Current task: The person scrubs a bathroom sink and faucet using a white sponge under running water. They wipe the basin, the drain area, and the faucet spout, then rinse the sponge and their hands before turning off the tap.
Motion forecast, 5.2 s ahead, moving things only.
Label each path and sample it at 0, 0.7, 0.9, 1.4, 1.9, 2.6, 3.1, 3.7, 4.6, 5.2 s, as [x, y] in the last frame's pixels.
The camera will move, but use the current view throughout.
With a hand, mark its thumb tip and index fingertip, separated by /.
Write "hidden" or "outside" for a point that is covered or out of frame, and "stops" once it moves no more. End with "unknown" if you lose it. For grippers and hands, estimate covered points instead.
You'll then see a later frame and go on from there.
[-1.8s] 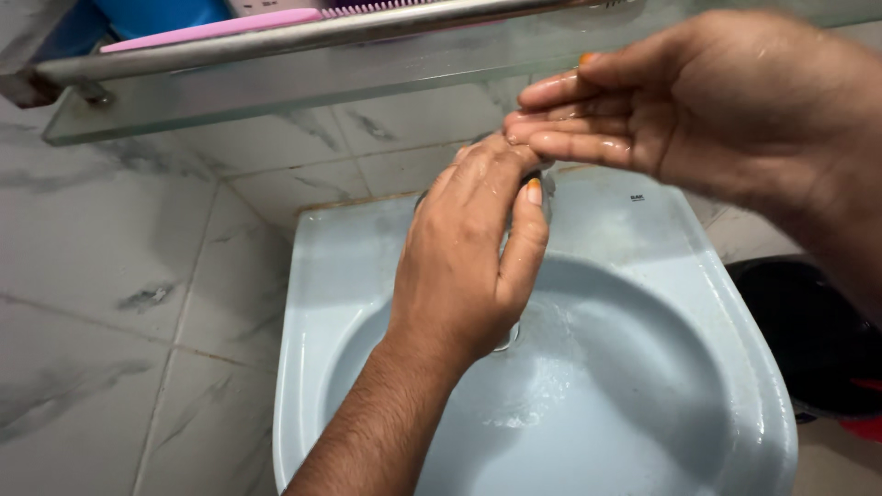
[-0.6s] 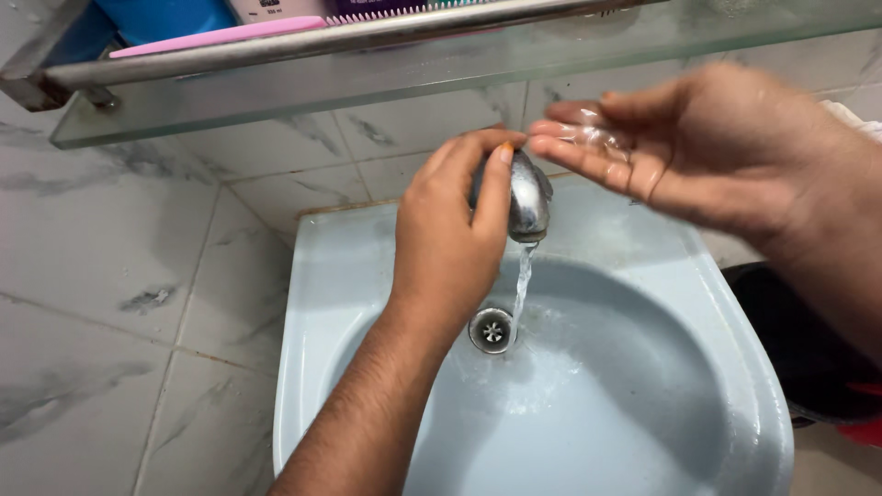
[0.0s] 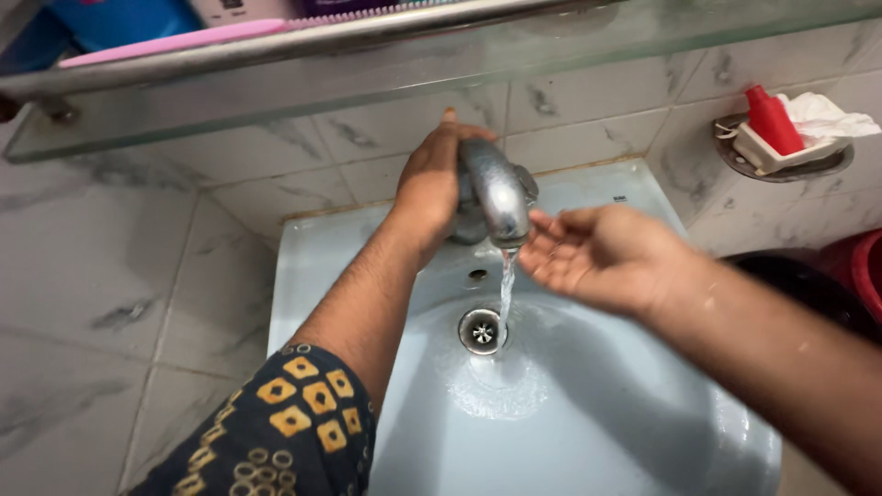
left hand: [442, 118]/[487, 142] [447, 159]/[457, 155] [451, 155]/[466, 148] [441, 115]/[482, 142] [411, 172]/[416, 182] [385, 188]/[396, 189] [416, 204]/[392, 217] [409, 259]/[418, 266] [373, 322]/[386, 328] [440, 256]/[480, 241]
right hand: [561, 215]/[538, 221] [618, 141]/[583, 147] [592, 94]/[530, 112] [544, 184]/[522, 187] [542, 228]/[536, 227] [551, 224]/[531, 230] [498, 227]/[465, 226] [488, 239]/[497, 232] [470, 241]/[431, 252] [517, 226]/[521, 223]

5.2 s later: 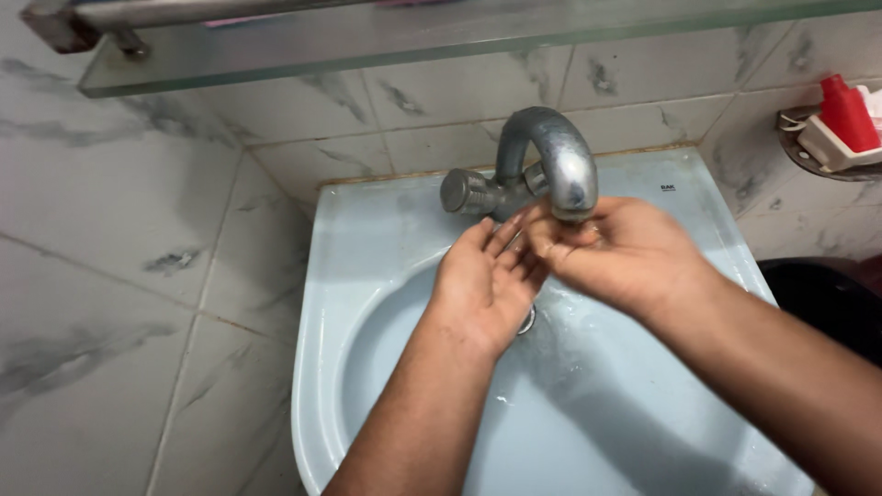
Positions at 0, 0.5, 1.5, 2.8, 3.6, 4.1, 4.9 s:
left hand: [482, 224]/[525, 213] [511, 227]/[537, 229] [580, 238]/[569, 244] [467, 282]/[480, 288] [444, 240]/[502, 246] [514, 203]/[532, 231] [358, 363]/[345, 354]
right hand: [567, 200]/[573, 197] [628, 222]/[598, 216] [629, 223]/[626, 238] [537, 199]/[511, 197] [495, 209]/[517, 224] [543, 278]/[518, 262] [542, 233]/[550, 234]

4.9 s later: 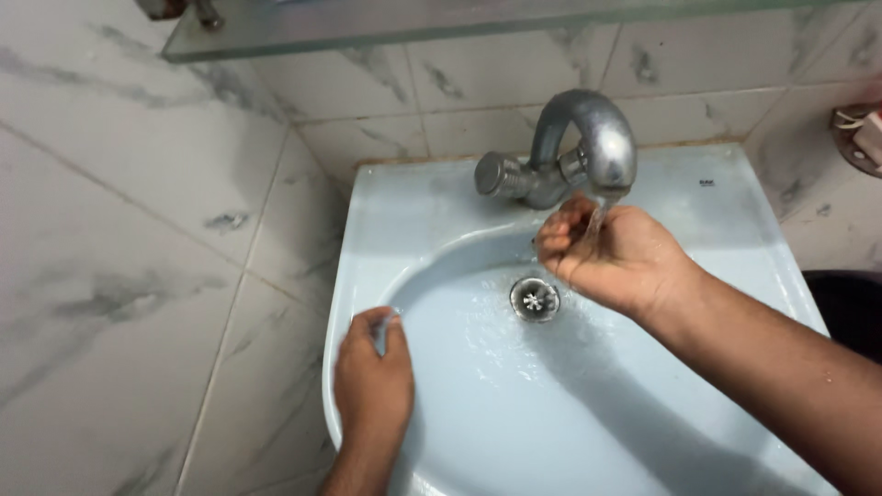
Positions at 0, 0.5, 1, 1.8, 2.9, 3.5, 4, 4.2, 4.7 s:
left hand: [394, 326]/[381, 318] [400, 404]/[367, 353] [448, 469]/[388, 419] outside outside outside outside outside outside
right hand: [581, 215]/[590, 215] [396, 324]/[367, 346] [595, 234]/[598, 229] [568, 216]/[581, 218] [583, 296]/[562, 313] [590, 365]/[598, 392] [668, 466]/[683, 492] [644, 326]/[642, 339] [585, 267]/[597, 278]

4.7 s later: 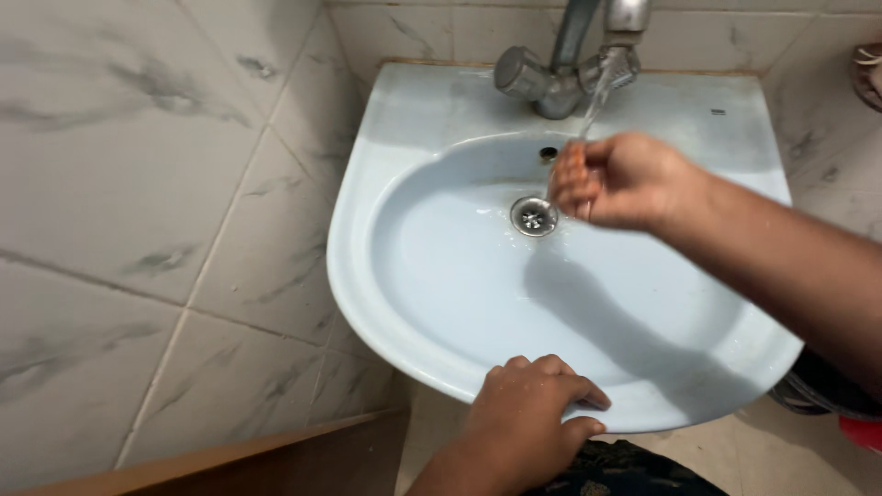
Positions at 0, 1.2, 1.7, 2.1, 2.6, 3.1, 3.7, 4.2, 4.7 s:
left hand: [600, 434]/[603, 411] [519, 377]/[500, 366] [586, 400]/[573, 388] [590, 405]/[580, 393] [557, 393]/[550, 386] [588, 418]/[582, 388] [581, 390]/[576, 381] [573, 245]/[570, 230] [598, 131]/[595, 135]
right hand: [572, 152]/[580, 153] [603, 114]/[612, 110] [692, 296]/[703, 333] [736, 207]/[727, 229] [600, 97]/[604, 91] [743, 176]/[729, 203] [698, 201]/[688, 217] [591, 131]/[599, 126] [764, 197]/[770, 197]

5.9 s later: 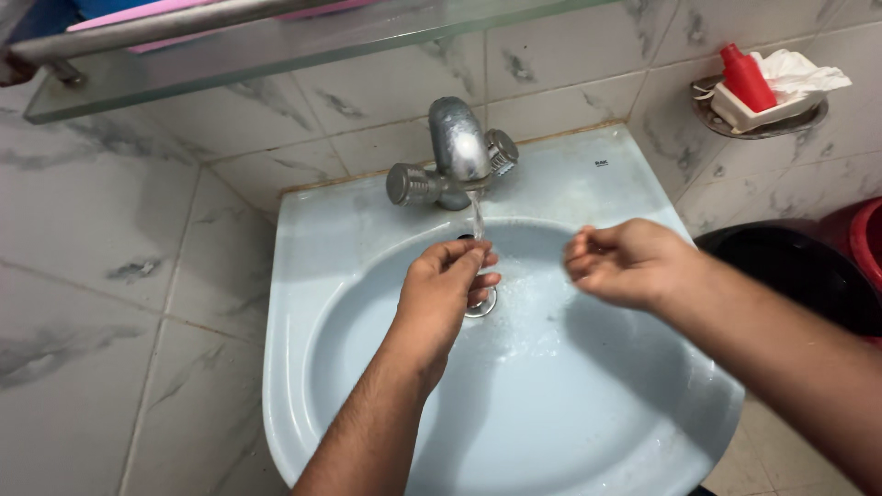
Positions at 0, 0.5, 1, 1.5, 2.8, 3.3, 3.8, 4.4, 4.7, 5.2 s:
left hand: [474, 251]/[482, 247] [481, 238]/[487, 246] [439, 250]/[438, 254] [453, 260]/[459, 260] [401, 288]/[406, 286] [408, 264]/[416, 256] [394, 204]/[401, 177] [398, 256]/[386, 180] [392, 256]/[386, 179] [409, 242]/[381, 173]
right hand: [587, 232]/[584, 234] [654, 155]/[633, 156] [495, 221]/[475, 224] [574, 157]/[531, 182] [494, 201]/[453, 220] [501, 198]/[449, 198] [464, 160]/[416, 178] [476, 169]/[432, 177] [471, 170]/[434, 192] [473, 159]/[418, 171]

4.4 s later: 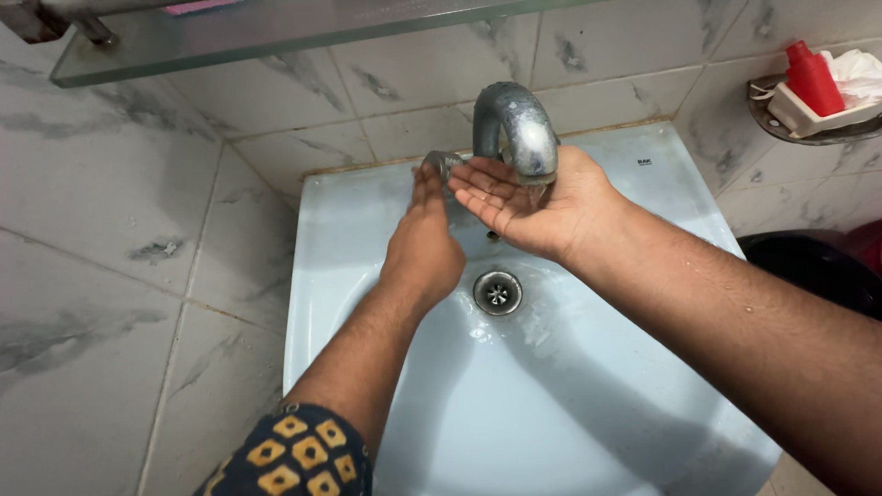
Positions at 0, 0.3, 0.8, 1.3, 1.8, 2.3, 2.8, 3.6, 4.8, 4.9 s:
left hand: [431, 245]/[422, 163] [426, 245]/[424, 162] [444, 230]/[418, 155] [501, 211]/[514, 216] [477, 160]/[524, 125] [478, 175]/[507, 179] [515, 220]/[528, 210] [527, 207]/[538, 208] [449, 245]/[434, 219] [465, 236]/[461, 234]
right hand: [526, 157]/[475, 163] [520, 158]/[476, 179] [526, 146]/[465, 156] [539, 183]/[540, 180] [603, 113]/[570, 119] [583, 114]/[577, 103] [524, 164]/[540, 119] [539, 182]/[527, 181] [508, 203]/[493, 229] [513, 205]/[507, 221]

